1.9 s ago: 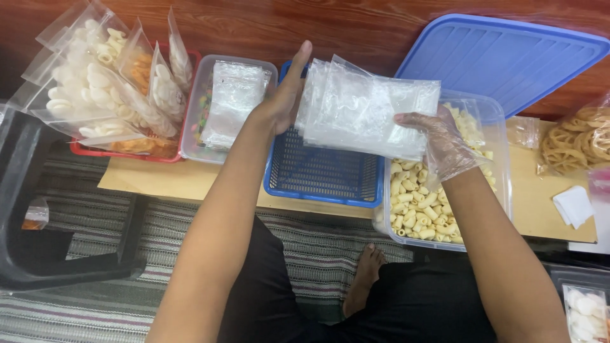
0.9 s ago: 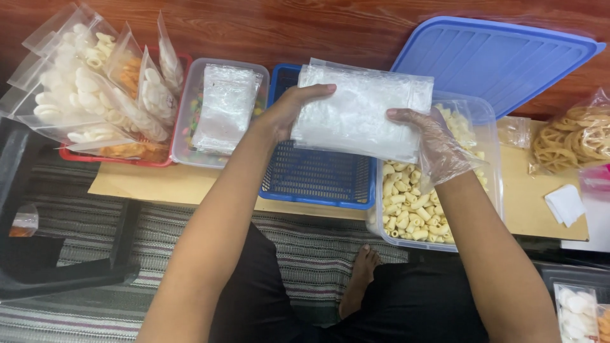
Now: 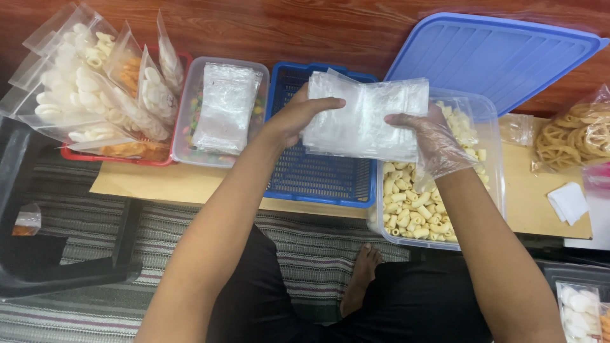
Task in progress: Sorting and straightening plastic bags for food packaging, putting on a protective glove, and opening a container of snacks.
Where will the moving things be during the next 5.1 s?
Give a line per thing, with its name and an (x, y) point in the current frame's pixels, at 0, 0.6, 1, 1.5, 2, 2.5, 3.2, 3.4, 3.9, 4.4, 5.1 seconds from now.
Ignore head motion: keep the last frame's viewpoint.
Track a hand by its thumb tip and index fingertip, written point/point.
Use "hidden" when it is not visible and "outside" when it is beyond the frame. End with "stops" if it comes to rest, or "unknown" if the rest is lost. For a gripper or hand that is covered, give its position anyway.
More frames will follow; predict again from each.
stack of large clear plastic bags: (366, 117) (360, 131) (359, 117) (364, 103) (337, 82) (350, 82) (337, 72) (326, 68) (356, 66) (356, 96) (355, 99)
left hand: (344, 97)/(330, 89) (355, 153)/(363, 93) (360, 132)/(359, 106) (369, 113)/(357, 90) (347, 81)/(331, 70) (333, 84)/(337, 70) (346, 74)/(326, 69) (335, 63)/(313, 65) (324, 62)/(322, 44) (328, 95)/(309, 56) (308, 64)/(311, 74)
right hand: (379, 117)/(404, 102) (364, 137)/(370, 101) (422, 77)/(399, 70) (348, 102)/(387, 75) (324, 116)/(350, 88) (341, 102)/(358, 87) (416, 82)/(386, 83) (376, 90)/(384, 74) (382, 102)/(415, 97) (383, 118)/(406, 93) (382, 105)/(403, 91)

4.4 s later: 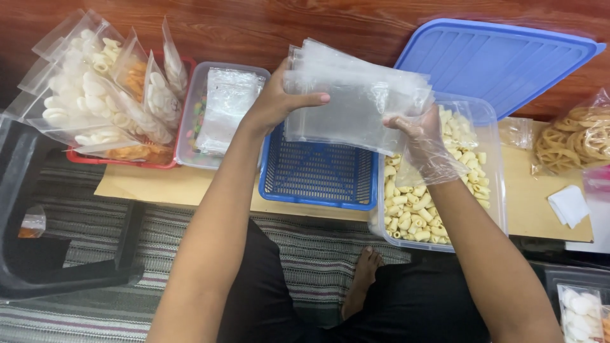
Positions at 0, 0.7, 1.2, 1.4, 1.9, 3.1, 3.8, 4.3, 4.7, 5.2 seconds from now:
stack of large clear plastic bags: (356, 99) (355, 102) (361, 102) (361, 103) (357, 105) (361, 101) (363, 75) (335, 89) (326, 101) (329, 99)
left hand: (329, 98)/(310, 60) (310, 68)/(312, 77) (325, 71)/(319, 86) (331, 73)/(322, 78) (332, 86)/(316, 82) (344, 111)/(325, 81) (251, 71)/(289, 77) (318, 68)/(299, 97) (322, 79)/(319, 80) (347, 101)/(333, 85)
right hand: (383, 121)/(406, 96) (381, 108)/(403, 94) (374, 99)/(407, 90) (377, 96)/(412, 91) (377, 102)/(406, 97) (366, 118)/(398, 88) (375, 99)/(426, 82) (345, 121)/(380, 105) (338, 132)/(355, 128) (329, 142)/(356, 127)

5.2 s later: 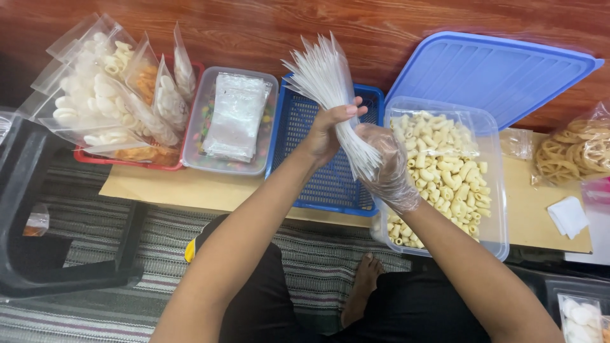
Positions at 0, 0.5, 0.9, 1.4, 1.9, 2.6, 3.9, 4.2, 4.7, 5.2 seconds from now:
stack of large clear plastic bags: (337, 107) (329, 102) (345, 108) (342, 127) (340, 128) (340, 131) (264, 125) (264, 123) (254, 123) (250, 124)
stack of small clear plastic bags: (236, 116) (236, 116) (236, 116) (236, 116) (236, 116) (229, 115) (204, 117) stops
left hand: (356, 108)/(340, 92) (351, 100)/(318, 83) (373, 126)/(310, 93) (344, 99)/(305, 91) (269, 132)/(204, 84) (260, 127)/(200, 89) (237, 129)/(177, 94) (239, 121)/(173, 92) (217, 109)/(174, 91) (214, 112)/(179, 98)
right hand: (338, 148)/(365, 134) (332, 155)/(360, 118) (352, 150)/(363, 133) (337, 131)/(353, 112) (338, 136)/(351, 123) (340, 138)/(352, 130) (261, 130)/(283, 118) (259, 129)/(278, 118) (254, 127)/(272, 114) (252, 119)/(274, 114)

